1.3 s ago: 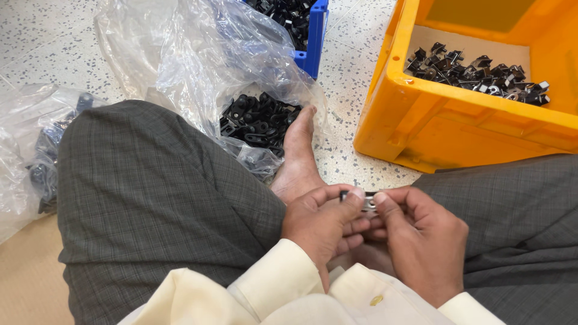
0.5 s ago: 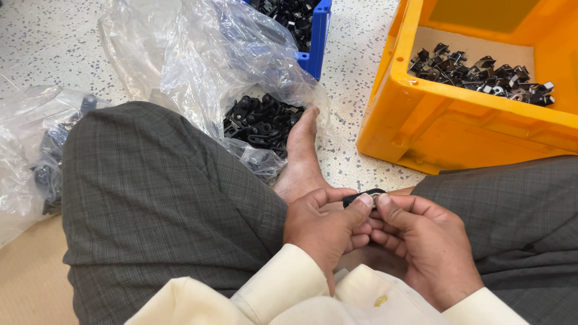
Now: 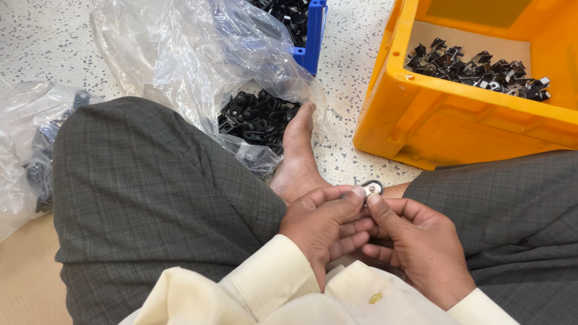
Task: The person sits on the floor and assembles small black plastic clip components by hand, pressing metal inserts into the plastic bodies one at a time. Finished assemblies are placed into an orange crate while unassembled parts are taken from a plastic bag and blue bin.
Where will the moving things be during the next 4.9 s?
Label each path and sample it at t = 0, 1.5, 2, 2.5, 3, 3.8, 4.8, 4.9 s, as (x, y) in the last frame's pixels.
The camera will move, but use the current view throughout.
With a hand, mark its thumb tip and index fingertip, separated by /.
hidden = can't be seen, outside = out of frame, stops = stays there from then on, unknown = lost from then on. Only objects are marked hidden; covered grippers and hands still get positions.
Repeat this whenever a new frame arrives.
black plastic clip body: hidden hidden hidden hidden hidden hidden (329, 120) (315, 114)
metal insert with square head: hidden hidden hidden hidden hidden (434, 59) (479, 166) (471, 177)
black plastic clip body: hidden hidden hidden hidden hidden hidden (348, 109) (338, 136)
left hand: (356, 195)/(353, 194) (355, 199)/(355, 197) (353, 209)/(355, 195) (265, 118)/(269, 115) (260, 118)/(260, 116) (262, 105)/(250, 99) (313, 112)/(316, 110) (299, 111)/(302, 107)
right hand: (381, 202)/(372, 211) (380, 204)/(378, 197) (390, 198)/(381, 200) outside (308, 94)/(228, 112) (393, 16)/(393, 17) (494, 165)/(482, 158) (486, 173)/(473, 166)

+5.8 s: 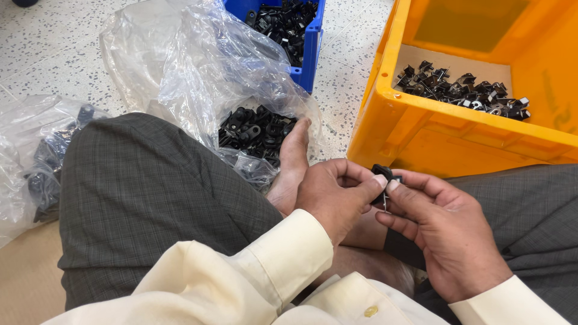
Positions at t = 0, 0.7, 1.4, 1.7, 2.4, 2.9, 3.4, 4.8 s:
black plastic clip body: (381, 173) (375, 205) (375, 209) (375, 205) (371, 197) (365, 200) (361, 206) (353, 217)
metal insert with square head: (387, 190) (391, 197) (387, 208) (384, 204) (381, 197) (376, 198) (366, 205) (356, 220)
left hand: (383, 180)/(373, 180) (369, 195)/(358, 192) (369, 190)/(365, 193) (368, 195)/(367, 194) (369, 211)/(366, 182) (370, 221)/(359, 202) (363, 222)/(354, 200) (346, 232)/(342, 220)
right hand: (400, 189)/(390, 180) (398, 206)/(399, 193) (383, 216)/(392, 196) (381, 214)/(385, 196) (392, 202)/(388, 200) (384, 203)/(382, 199) (386, 207)/(373, 216) (375, 218)/(372, 223)

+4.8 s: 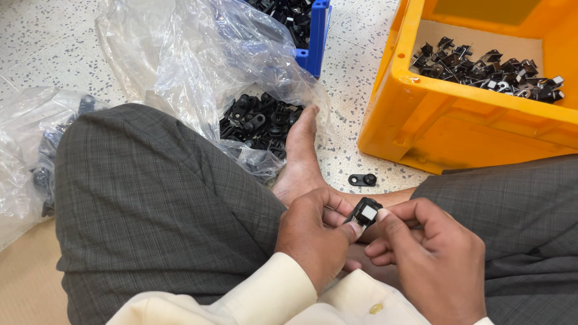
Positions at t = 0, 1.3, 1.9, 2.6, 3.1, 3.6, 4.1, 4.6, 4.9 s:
black plastic clip body: (363, 213) (357, 201) (352, 205) (359, 205) (374, 207) (363, 199) (367, 201) stops
metal insert with square head: (366, 216) (356, 201) (357, 207) (363, 210) (377, 205) (366, 197) (369, 199) (373, 197) (374, 197)
left hand: (356, 229)/(351, 216) (359, 221)/(351, 210) (361, 225)/(342, 206) (369, 213)/(365, 199) (374, 218)/(375, 217) (369, 208)/(367, 209) (370, 212)/(368, 214) (371, 227)/(362, 190) (365, 216)/(365, 196)
right hand: (386, 214)/(383, 219) (373, 220)/(363, 222) (376, 218)/(367, 222) (387, 212)/(382, 211) (403, 199)/(393, 200) (384, 207)/(381, 196) (385, 212)/(383, 200) (398, 202)/(388, 205) (396, 204)/(386, 200)

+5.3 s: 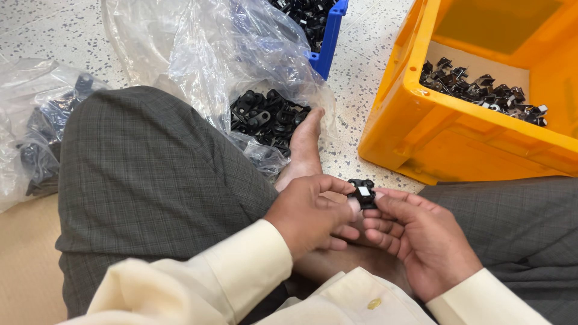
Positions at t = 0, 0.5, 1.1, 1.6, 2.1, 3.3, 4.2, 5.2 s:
black plastic clip body: (362, 196) (368, 200) (360, 208) hidden hidden hidden hidden hidden
metal insert with square head: (364, 192) (368, 198) (362, 205) hidden hidden hidden hidden hidden
black plastic clip body: (362, 183) (362, 183) (362, 183) (362, 183) (349, 152) (343, 194) (337, 206) (341, 207)
metal insert with square head: hidden hidden hidden hidden hidden hidden (453, 209) (428, 211)
left hand: (355, 205)/(354, 194) (358, 196)/(359, 204) (339, 187)/(339, 191) (277, 134)/(274, 125) (350, 150)/(344, 144) (339, 197)/(340, 182) (329, 191)/(333, 175) (333, 192)/(333, 184)
right hand: (385, 199)/(376, 196) (373, 212)/(376, 200) (374, 193)/(369, 199) (365, 157)/(355, 146) (356, 164)/(357, 145) (452, 118)/(450, 111) (454, 225)/(445, 194) (436, 226)/(435, 204)

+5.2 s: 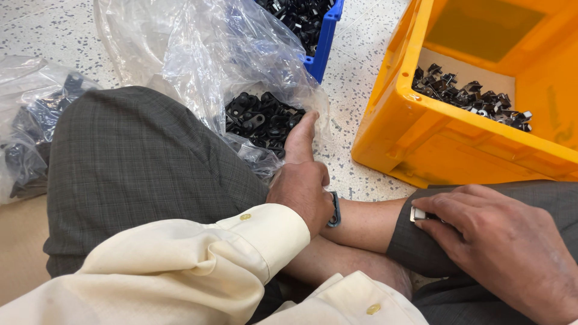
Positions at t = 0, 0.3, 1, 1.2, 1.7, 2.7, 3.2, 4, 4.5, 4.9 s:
black plastic clip body: (333, 209) (340, 210) (349, 209) (346, 209) (348, 203) (345, 206) (340, 200) (345, 206) (341, 202) (349, 204)
metal insert with square head: (418, 214) (414, 211) (359, 202) (353, 208) (357, 196) (357, 200) (346, 200) (351, 204) (343, 202) (353, 203)
left hand: (325, 195)/(326, 187) (330, 189)/(328, 189) (337, 198)/(335, 199) (337, 193)/(339, 194) (340, 196)/(348, 190) (339, 215)/(340, 199) (345, 217)/(336, 188) (347, 220)/(345, 192) (347, 217)/(346, 191) (351, 221)/(348, 197)
right hand: (426, 228)/(425, 207) (418, 220)/(422, 202) (354, 210)/(365, 197) (349, 216)/(358, 201) (360, 200)/(361, 198) (355, 203)/(356, 197) (367, 203)/(359, 208) (365, 203)/(360, 212) (363, 214)/(363, 206) (366, 214)/(357, 217)

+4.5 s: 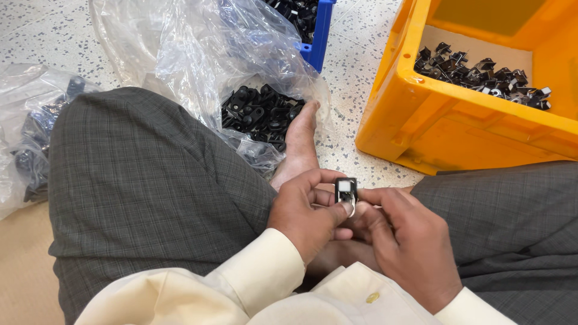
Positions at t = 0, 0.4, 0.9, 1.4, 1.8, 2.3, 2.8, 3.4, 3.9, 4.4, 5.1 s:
black plastic clip body: (345, 193) (354, 195) (345, 191) (351, 198) (345, 195) (343, 193) (344, 199) (356, 196) (364, 201) (370, 202) (371, 201)
metal insert with square head: (346, 193) (358, 194) (345, 191) (355, 198) (345, 195) (342, 194) (358, 208) (360, 202) (372, 201) stops
left hand: (351, 209)/(350, 182) (355, 212)/(352, 187) (351, 206)/(347, 176) (354, 214)/(350, 189) (353, 208)/(337, 185) (353, 202)/(338, 179) (358, 197)/(354, 191) (365, 203)/(360, 190) (369, 208)/(368, 201) (358, 195)/(365, 205) (361, 195)/(366, 203)
right hand: (367, 205)/(367, 196) (372, 205)/(363, 208) (363, 213)/(360, 203) (369, 209)/(361, 211) (364, 212)/(359, 209) (368, 208)/(363, 202) (374, 207)/(364, 208) (385, 202)/(384, 196) (385, 203)/(377, 207) (383, 201)/(376, 215) (377, 212)/(371, 217)

